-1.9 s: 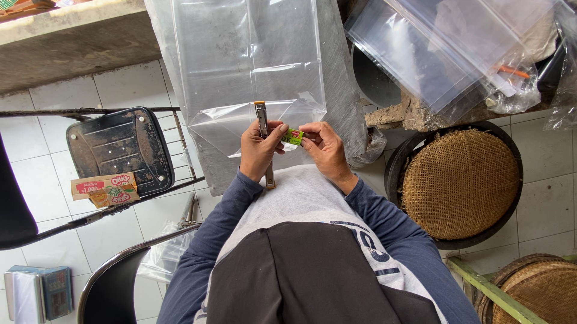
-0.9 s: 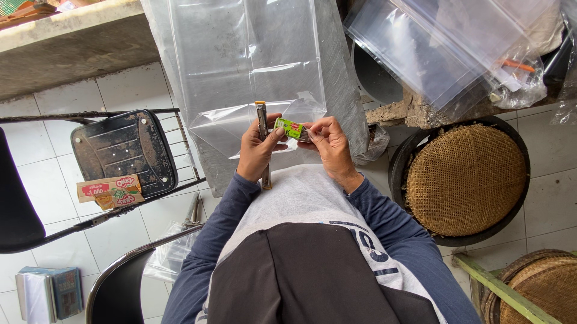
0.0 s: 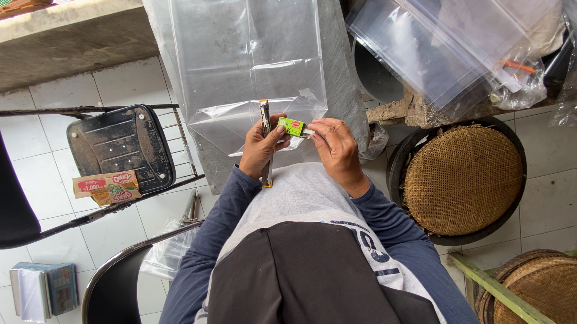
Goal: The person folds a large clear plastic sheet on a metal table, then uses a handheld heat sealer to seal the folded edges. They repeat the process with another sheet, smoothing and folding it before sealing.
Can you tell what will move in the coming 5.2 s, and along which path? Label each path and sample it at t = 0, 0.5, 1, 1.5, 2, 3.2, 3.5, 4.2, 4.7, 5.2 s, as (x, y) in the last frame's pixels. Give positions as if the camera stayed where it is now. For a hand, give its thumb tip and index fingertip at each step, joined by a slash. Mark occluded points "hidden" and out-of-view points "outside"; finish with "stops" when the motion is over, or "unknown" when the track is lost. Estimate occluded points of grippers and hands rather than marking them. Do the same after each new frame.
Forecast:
yellow and metal stapler: (267, 142) (267, 142) (269, 143) (270, 143) (269, 143) (273, 144) (276, 144) (278, 147) (280, 155) (283, 158)
small green staple box: (291, 127) (290, 125) (296, 130) (296, 129) (296, 129) (481, 111) (477, 105) stops
strip of staples: (308, 132) (348, 128) hidden hidden hidden hidden hidden hidden hidden hidden
left hand: (281, 128)/(284, 116) (279, 126)/(284, 114) (287, 131)/(288, 118) (287, 130)/(289, 119) (287, 131)/(287, 119) (272, 122)/(287, 117) (271, 124)/(288, 116) (276, 130)/(292, 126) (283, 134)/(294, 133) (286, 141)/(298, 143)
right hand: (312, 135)/(312, 126) (354, 121)/(348, 123) (310, 135)/(308, 121) (313, 138)/(313, 134) (314, 131)/(317, 119) (485, 114)/(478, 120) (486, 100)/(483, 107) (312, 114)/(307, 102) (289, 139)/(285, 130) (293, 144)/(289, 136)

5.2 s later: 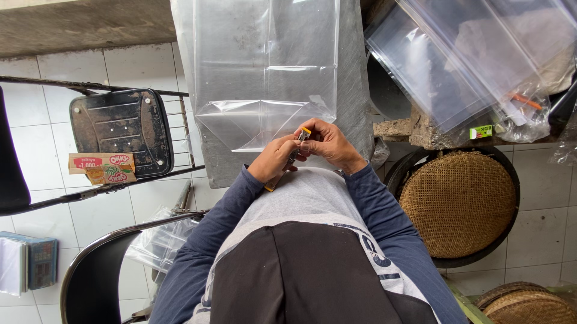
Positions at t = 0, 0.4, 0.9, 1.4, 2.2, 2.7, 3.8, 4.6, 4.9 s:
strip of staples: hidden hidden hidden hidden hidden hidden (322, 142) (301, 146) (300, 147)
left hand: (295, 141)/(306, 144) (292, 147)/(306, 147) (290, 158)/(303, 155) (296, 160)/(302, 158) (291, 158)/(297, 152) (288, 156)/(294, 151) (287, 155)/(292, 146) (288, 159)/(293, 152) (288, 160)/(292, 152)
right hand: (303, 144)/(299, 136) (309, 137)/(305, 130) (314, 132)/(307, 130) (318, 132)/(309, 130) (333, 170)/(332, 161) (326, 147)/(327, 138) (325, 144)/(326, 140) (303, 151)/(300, 135) (303, 152)/(300, 136)

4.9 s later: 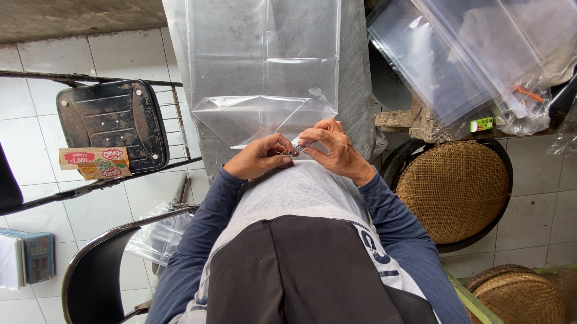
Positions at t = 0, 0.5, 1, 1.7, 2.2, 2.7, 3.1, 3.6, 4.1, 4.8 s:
yellow and metal stapler: (294, 151) (295, 149) (294, 144) (297, 143) (288, 147) (300, 119) (312, 116) (321, 130) (324, 133) (296, 136)
left hand: (288, 160)/(292, 151) (288, 159)/(292, 151) (290, 153)/(294, 146) (296, 145)/(297, 137) (295, 138)/(297, 135) (290, 106)/(293, 105) (304, 124)/(312, 117) (312, 137)/(314, 132) (311, 144)/(309, 140) (266, 131)/(267, 129)
right hand: (304, 151)/(301, 136) (303, 153)/(299, 137) (314, 144)/(314, 126) (318, 133)/(314, 126) (317, 120)/(315, 106) (303, 154)/(308, 137) (317, 116)/(321, 102) (310, 126)/(316, 125) (314, 133)/(317, 131) (292, 142)/(295, 133)

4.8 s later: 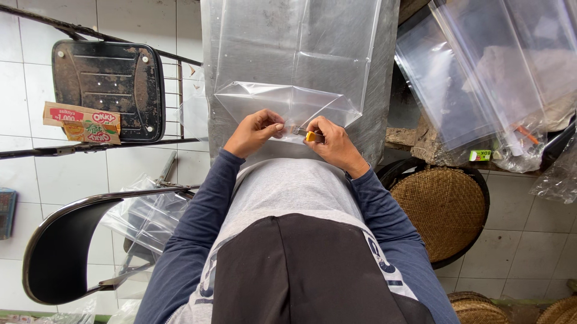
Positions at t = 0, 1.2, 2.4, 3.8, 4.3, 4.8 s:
yellow and metal stapler: (311, 136) (305, 140) (301, 136) (385, 121) (365, 123) (360, 128)
clear plastic sheet with folded end: (296, 65) (295, 66) (296, 69) (296, 66) (289, 67) (283, 66)
left hand: (280, 125)/(282, 123) (287, 134)/(280, 122) (287, 134)/(285, 129) (276, 109)/(272, 87) (273, 131)/(250, 85) (276, 130)/(243, 92)
right hand: (306, 141)/(311, 132) (303, 155)/(302, 133) (301, 147)/(300, 133) (380, 120)/(383, 117) (359, 122)/(370, 127) (324, 131)/(324, 121)

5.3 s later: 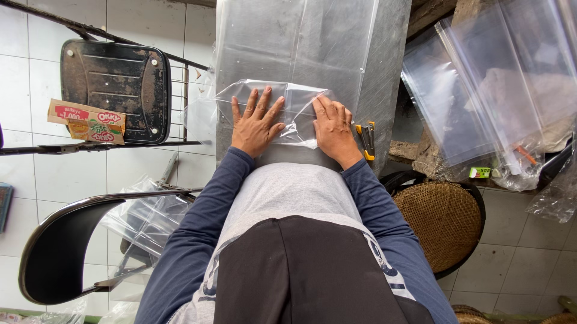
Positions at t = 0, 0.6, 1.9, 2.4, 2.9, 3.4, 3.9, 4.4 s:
clear plastic sheet with folded end: (292, 67) (291, 64) (290, 65) (293, 64) (293, 62) (292, 62) (294, 55) (281, 61)
left hand: (285, 125)/(282, 99) (284, 120)/(278, 89) (255, 82)/(252, 78) (263, 96)/(254, 86) (292, 123)/(272, 88) (256, 99)/(241, 74) (248, 145)/(247, 114) (219, 129)/(223, 125)
right hand: (315, 121)/(316, 98) (288, 121)/(292, 91) (306, 133)/(310, 128) (314, 124)/(316, 113) (290, 114)/(307, 82) (289, 115)/(311, 79) (291, 116)/(313, 79) (363, 127)/(367, 94)

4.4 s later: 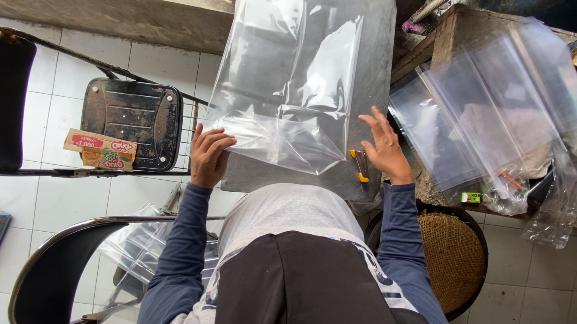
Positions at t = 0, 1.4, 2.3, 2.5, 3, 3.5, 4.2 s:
clear plastic sheet with folded end: (285, 88) (287, 108) (285, 110) (263, 110) (163, 217) (177, 244) (177, 244)
left hand: (229, 145)/(234, 142) (217, 125)/(220, 130) (255, 161)/(263, 170) (242, 146)/(250, 146) (141, 250)/(145, 247) (181, 245)/(173, 246) (144, 194)/(124, 192)
right hand: (358, 146)/(360, 117) (346, 128)/(346, 138) (334, 126)/(344, 126) (307, 132)/(309, 133) (413, 140)/(426, 135) (417, 155)/(433, 145) (425, 151)/(431, 156)

